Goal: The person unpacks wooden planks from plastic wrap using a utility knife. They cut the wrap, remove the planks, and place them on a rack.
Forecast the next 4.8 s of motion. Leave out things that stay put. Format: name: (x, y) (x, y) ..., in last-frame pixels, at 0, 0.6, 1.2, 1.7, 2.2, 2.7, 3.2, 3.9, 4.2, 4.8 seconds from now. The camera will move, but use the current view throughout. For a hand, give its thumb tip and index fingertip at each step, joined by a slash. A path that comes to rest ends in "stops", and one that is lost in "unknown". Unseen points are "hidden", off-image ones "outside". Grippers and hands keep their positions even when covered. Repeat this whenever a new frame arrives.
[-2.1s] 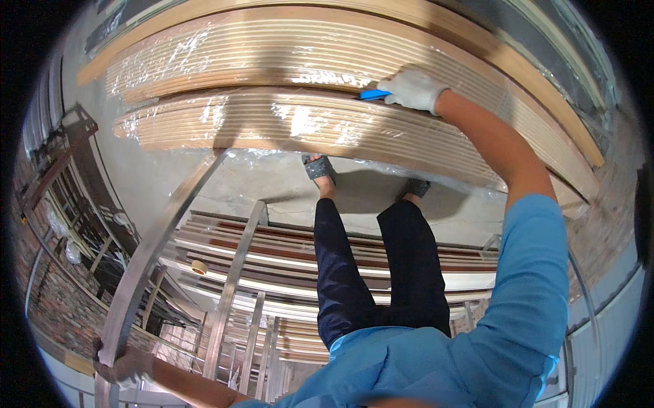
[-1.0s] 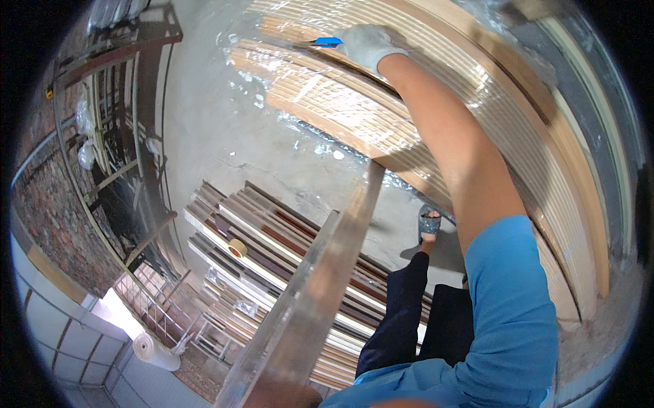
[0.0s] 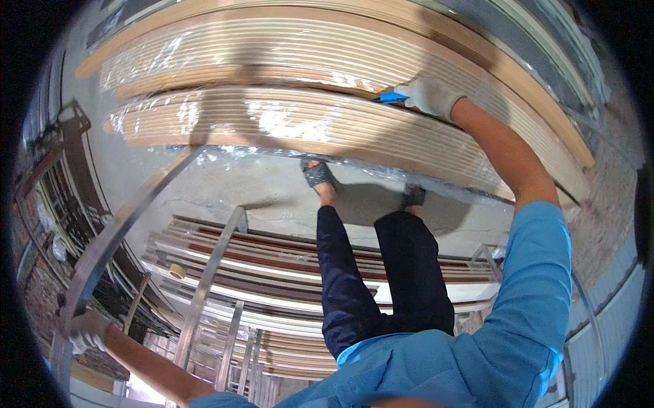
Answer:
blue utility knife: (393, 98) (459, 124) (543, 174) (526, 202) (527, 156) (524, 162) (552, 166) (546, 290) (554, 292) (570, 257)
left hand: (56, 296)/(55, 294) (59, 269)/(62, 264) (366, 96)/(344, 84) (457, 124)/(444, 117) (505, 168)/(502, 158) (494, 174)/(495, 164) (488, 164)/(494, 142) (582, 334)/(603, 306) unknown
right hand: (407, 102)/(404, 96) (469, 127)/(465, 123) (549, 180)/(546, 170) (527, 210)/(529, 200) (532, 166)/(532, 155) (534, 165)/(532, 162) (552, 180)/(550, 170) (544, 292)/(543, 291) (555, 288)/(549, 286) (570, 255)/(566, 253)

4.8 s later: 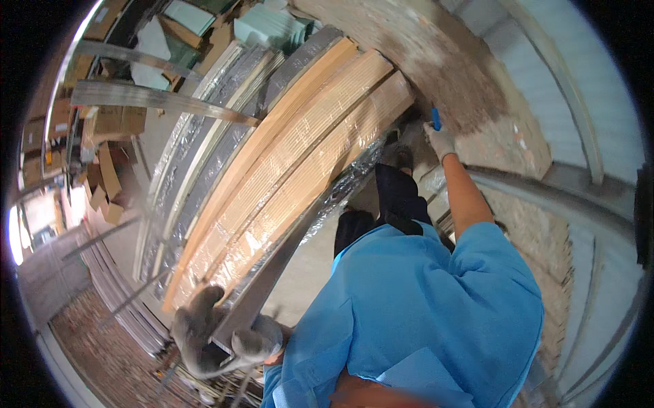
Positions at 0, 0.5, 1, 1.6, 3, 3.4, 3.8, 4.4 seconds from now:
blue utility knife: (435, 119) (386, 73) (382, 58) (381, 52) (263, 197) (254, 212) (272, 201) (341, 124)
left hand: (227, 339)/(190, 326) (210, 331)/(190, 334) (201, 346)/(189, 353) outside outside outside outside outside
right hand: (424, 124)/(427, 126) (382, 78)/(387, 78) (375, 64)/(378, 65) (376, 59)/(380, 60) (268, 190)/(268, 191) (257, 205)/(257, 208) (276, 193)/(278, 194) (345, 115)/(343, 118)

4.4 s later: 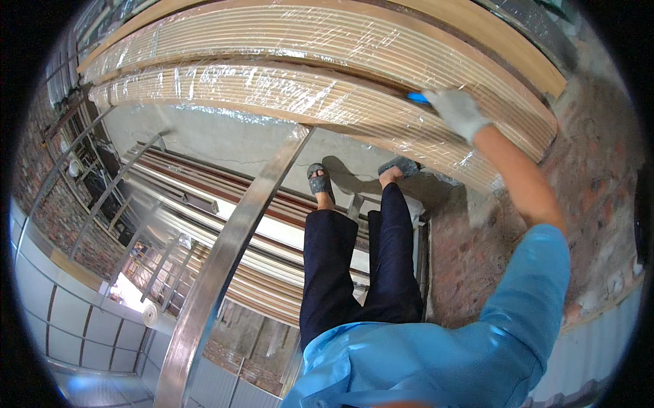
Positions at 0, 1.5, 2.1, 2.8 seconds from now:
blue utility knife: (418, 98) (479, 132) (454, 107) (512, 140)
right hand: (437, 102)/(430, 97) (492, 134)/(486, 130) (480, 114)/(464, 103) (524, 148)/(520, 142)

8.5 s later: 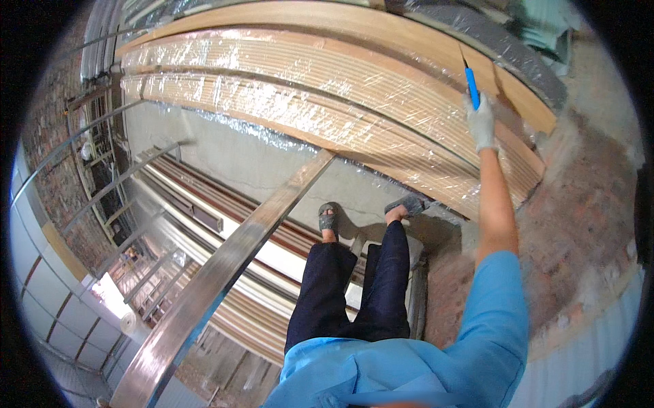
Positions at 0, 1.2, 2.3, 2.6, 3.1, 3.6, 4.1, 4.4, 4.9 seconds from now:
blue utility knife: (472, 88) (291, 167) (97, 176) (100, 137) (100, 142) (100, 146) (100, 149) (95, 165) hidden
right hand: (460, 94)/(465, 96) (335, 219)/(342, 201) (94, 179)/(89, 172) (97, 141)/(102, 132) (111, 132)/(119, 131) (104, 133)/(109, 137) (98, 139)/(104, 142) (94, 152)/(97, 155) (104, 146)/(108, 145)

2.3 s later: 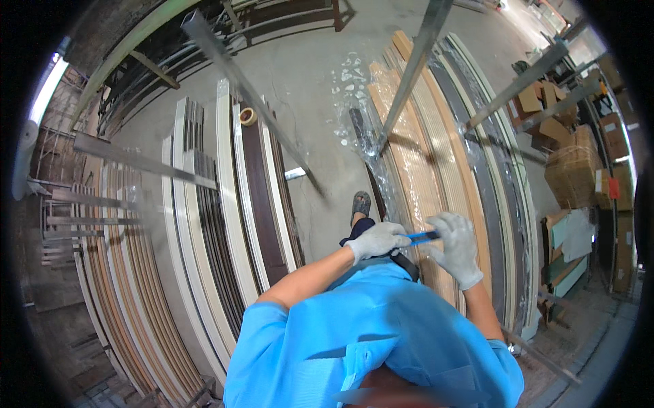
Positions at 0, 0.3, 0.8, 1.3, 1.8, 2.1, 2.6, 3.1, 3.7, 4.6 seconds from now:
blue utility knife: (422, 238) (429, 174) (397, 138) (365, 108) (337, 85) (308, 73) hidden hidden hidden hidden
left hand: (412, 241)/(407, 246) (423, 173)/(418, 181) (394, 124)/(395, 132) (384, 86)/(385, 94) (340, 59)/(340, 66) (324, 43)/(325, 52) (322, 26)/(318, 35) (322, 24)/(319, 33) (370, 54)/(367, 55) (375, 69)/(374, 72)
right hand: (426, 241)/(432, 219) (432, 179)/(431, 174) (413, 169)/(408, 178) (386, 120)/(378, 129) (351, 75)/(338, 83) (328, 67)/(316, 68) (312, 66)/(311, 72) (309, 51)/(310, 56) (334, 70)/(337, 79) (368, 81)/(369, 81)

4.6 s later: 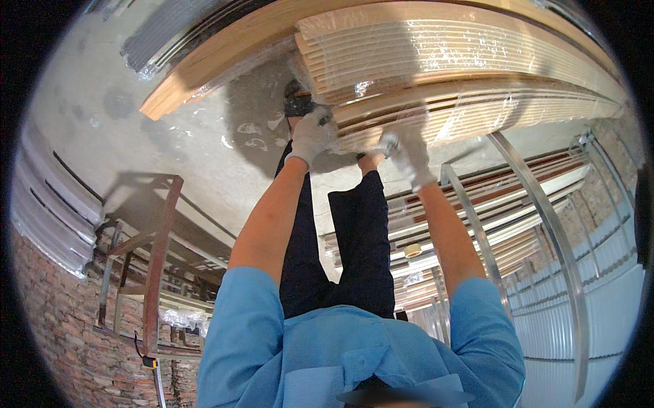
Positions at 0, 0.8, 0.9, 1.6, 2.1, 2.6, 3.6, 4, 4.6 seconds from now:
long light wooden planks: (470, 90) (462, 94) (468, 92) (505, 90) (496, 91) (501, 90) hidden hidden hidden
left hand: (335, 122)/(329, 114) (337, 124)/(341, 114) (337, 126)/(339, 116) (365, 134)/(368, 111) (329, 156)/(326, 135) (202, 243)/(183, 223) unknown
right hand: (386, 145)/(385, 140) (418, 109)/(406, 110) (427, 105)/(413, 104) (473, 105)/(448, 84) (437, 118)/(405, 95) (504, 97)/(487, 74) unknown

